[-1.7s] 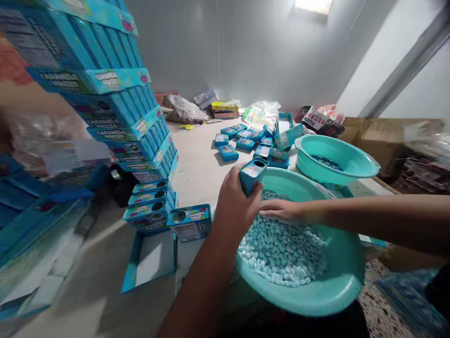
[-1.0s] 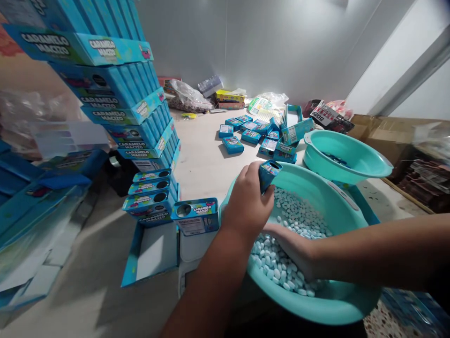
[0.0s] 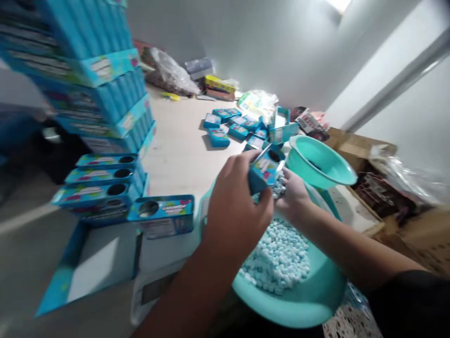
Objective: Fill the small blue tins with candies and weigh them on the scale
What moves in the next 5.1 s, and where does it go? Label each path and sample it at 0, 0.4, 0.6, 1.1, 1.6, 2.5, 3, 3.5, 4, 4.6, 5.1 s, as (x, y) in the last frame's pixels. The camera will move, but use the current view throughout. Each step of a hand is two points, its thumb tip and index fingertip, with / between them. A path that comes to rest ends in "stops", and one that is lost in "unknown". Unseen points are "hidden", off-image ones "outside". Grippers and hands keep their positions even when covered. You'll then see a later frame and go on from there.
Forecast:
small blue candy tin: (263, 172) (268, 190) (271, 195) (272, 194) (274, 195) (274, 194) (263, 187) (266, 187) (266, 190) (265, 187) (250, 171)
handful of pale blue candies: hidden (302, 169) (302, 171) (305, 174) (307, 173) (305, 182) hidden hidden hidden hidden hidden
left hand: (263, 185)/(264, 156) (265, 200)/(271, 184) (269, 205)/(276, 192) (271, 205)/(278, 189) (275, 206)/(284, 188) (274, 205)/(282, 187) (272, 197)/(271, 178) (272, 199)/(270, 179) (273, 199)/(272, 181) (275, 197)/(270, 177) (263, 181)/(251, 161)

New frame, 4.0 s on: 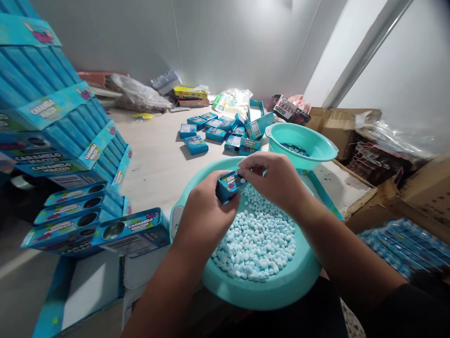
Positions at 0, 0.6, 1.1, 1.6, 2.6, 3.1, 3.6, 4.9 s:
small blue candy tin: (230, 186) (228, 183) (208, 172) (216, 176) (211, 178) (236, 190) (237, 193) (235, 190)
handful of pale blue candies: hidden hidden hidden hidden (254, 172) (266, 163) (261, 168) (251, 182)
left hand: (238, 193)/(235, 175) (239, 191)/(232, 172) (223, 179)/(208, 163) (224, 186)/(217, 166) (228, 181)/(206, 159) (247, 204)/(240, 180) (243, 205)/(243, 183) (244, 202)/(241, 180)
right hand: (240, 169)/(238, 173) (234, 172)/(236, 153) (217, 205)/(214, 206) (213, 237)/(211, 254) (260, 157)/(254, 157) (274, 143)/(265, 147) (265, 143)/(256, 149) (265, 130)/(248, 157)

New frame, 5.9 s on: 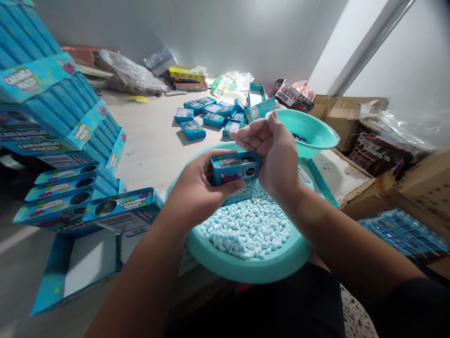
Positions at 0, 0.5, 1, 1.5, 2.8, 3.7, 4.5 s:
small blue candy tin: (236, 176) (237, 178) (220, 168) (239, 155) (187, 132) (161, 161) (161, 161)
small blue candy tin: (124, 211) (124, 211) (124, 211) (124, 211) (129, 219) (143, 212) (178, 123)
left hand: (246, 183)/(237, 157) (248, 187)/(238, 157) (235, 169)/(208, 136) (219, 232)/(222, 216) (138, 218)/(92, 175) (138, 223)/(123, 202) (174, 157)/(165, 143)
right hand: (271, 107)/(253, 130) (272, 105)/(249, 132) (216, 149)/(218, 134) (251, 129)/(261, 115) (174, 115)/(196, 112) (147, 156)/(140, 133) (166, 153)/(176, 124)

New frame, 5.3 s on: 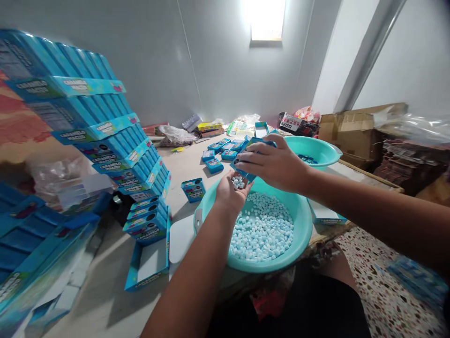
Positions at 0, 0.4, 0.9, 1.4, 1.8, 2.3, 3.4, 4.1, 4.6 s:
small blue candy tin: (249, 160) (241, 167) (160, 203) (175, 222) (173, 222) (173, 222) (209, 173) (171, 223) (168, 223)
left hand: (238, 170)/(239, 166) (234, 163)/(233, 158) (165, 199)/(157, 188) (159, 222)/(159, 205) (116, 212)/(130, 205) (124, 212)/(142, 208) (213, 186)/(224, 183) (180, 227)/(174, 206) (146, 201)/(149, 200)
right hand: (251, 166)/(237, 170) (238, 172)/(242, 162) (220, 203)/(220, 196) (234, 233)/(223, 223) (238, 224)/(235, 227) (235, 215)/(234, 219) (226, 165)/(216, 181) (215, 183)/(222, 188) unknown

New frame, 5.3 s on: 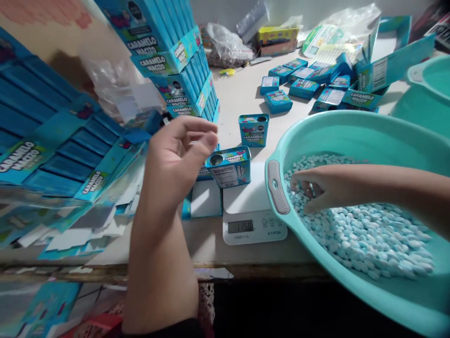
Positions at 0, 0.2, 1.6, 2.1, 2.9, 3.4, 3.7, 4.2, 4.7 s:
small blue candy tin: (229, 167) (227, 166) (238, 172) (238, 172) (248, 130) (265, 149) (238, 168) stops
left hand: (215, 136)/(217, 133) (232, 169)/(233, 149) (64, 118)/(137, 118) (64, 112)/(136, 119) (244, 157)/(250, 130) (255, 165)/(263, 137) (242, 178)/(235, 149) (215, 129)/(209, 117) (208, 129)/(208, 120)
right hand: (303, 210)/(295, 193) (304, 210)/(295, 196) (308, 213)/(307, 203) (309, 215)/(306, 202) (308, 218)/(302, 202) (310, 220)/(303, 204) (309, 217)/(304, 203) (309, 215)/(305, 203) (309, 211)/(306, 204)

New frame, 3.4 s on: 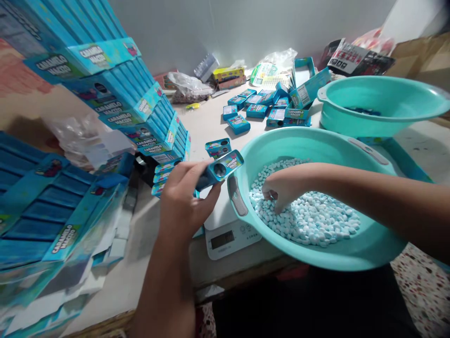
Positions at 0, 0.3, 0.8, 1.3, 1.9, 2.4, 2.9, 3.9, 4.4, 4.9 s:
small blue candy tin: (219, 170) (208, 188) (207, 190) (207, 190) (207, 190) (207, 190) (206, 191) (182, 200) stops
left hand: (218, 183)/(217, 162) (213, 196)/(204, 173) (177, 164)/(172, 155) (172, 165)/(172, 158) (168, 163)/(169, 159) (212, 191)/(207, 171) (196, 209)/(212, 180) (174, 206)/(165, 210) (185, 203)/(186, 200) (229, 152)/(221, 138)
right hand: (278, 216)/(273, 204) (277, 215)/(274, 203) (278, 212)/(274, 203) (277, 209)/(275, 204) (275, 204)/(273, 201) (275, 205)/(270, 202) (276, 208)/(269, 202) (274, 207)/(268, 201) (276, 207)/(267, 201) (275, 212)/(268, 203)

